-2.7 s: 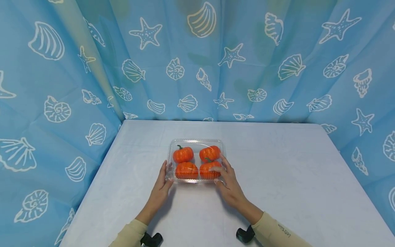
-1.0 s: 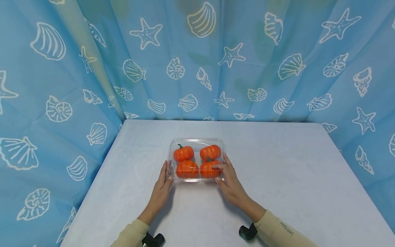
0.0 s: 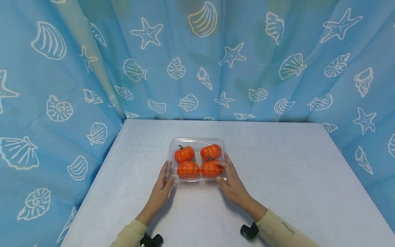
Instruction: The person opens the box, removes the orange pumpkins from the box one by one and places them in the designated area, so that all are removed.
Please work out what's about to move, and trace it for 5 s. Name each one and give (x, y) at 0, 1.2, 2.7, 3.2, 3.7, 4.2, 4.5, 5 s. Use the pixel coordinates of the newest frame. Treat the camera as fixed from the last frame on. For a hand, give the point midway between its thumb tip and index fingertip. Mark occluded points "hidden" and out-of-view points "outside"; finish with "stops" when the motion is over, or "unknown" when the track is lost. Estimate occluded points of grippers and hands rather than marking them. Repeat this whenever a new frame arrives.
right hand: (219, 168) (222, 167) (225, 164) (226, 161) (226, 155) (226, 146) (226, 142) (226, 134)

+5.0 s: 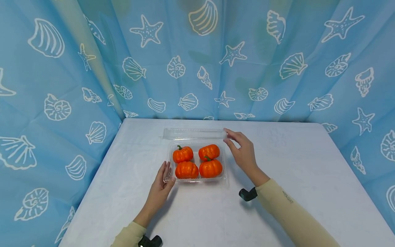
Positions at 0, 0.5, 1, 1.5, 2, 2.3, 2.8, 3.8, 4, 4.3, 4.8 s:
clear plastic clamshell box: (196, 157) (196, 154) (196, 152) (196, 150) (197, 149) (197, 148) (197, 148) (197, 151) stops
right hand: (227, 134) (227, 128) (227, 126) (229, 120) (229, 116) (228, 113) (227, 111) (225, 126) (224, 128) (224, 131) (224, 131)

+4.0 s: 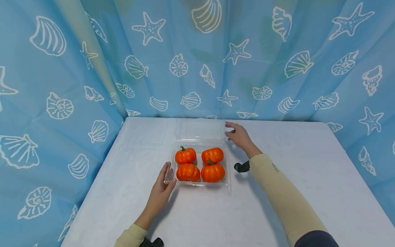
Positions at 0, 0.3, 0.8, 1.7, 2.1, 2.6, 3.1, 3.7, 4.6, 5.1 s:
small orange pumpkin: (213, 173) (213, 173) (213, 173) (213, 173) (213, 173) (213, 173) (213, 174) (212, 174) (220, 165) (234, 156)
right hand: (227, 127) (227, 131) (227, 130) (225, 141) (223, 155) (218, 168) (214, 171) (214, 172) (223, 165) (237, 157)

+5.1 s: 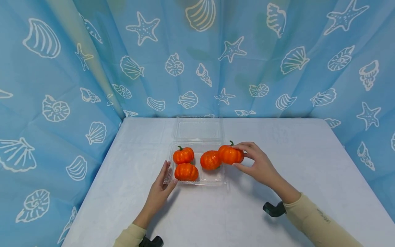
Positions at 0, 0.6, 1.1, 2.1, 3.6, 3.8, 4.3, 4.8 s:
small orange pumpkin: (231, 154) (243, 150) stops
right hand: (234, 155) (245, 152) (246, 153) (246, 154) (221, 149) (215, 148) (202, 145) (193, 146)

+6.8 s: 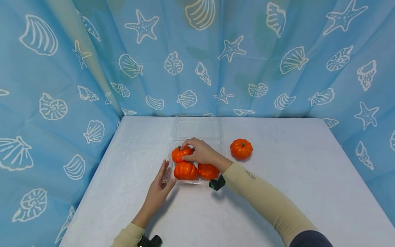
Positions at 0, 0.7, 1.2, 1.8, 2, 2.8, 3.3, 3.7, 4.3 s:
small orange pumpkin: (182, 155) (188, 152) (196, 149) (206, 147) (210, 146) (230, 143) (247, 140) (261, 142) (263, 148)
right hand: (185, 153) (191, 152) (200, 149) (210, 148) (214, 148) (235, 145) (251, 142) (264, 143) (266, 149)

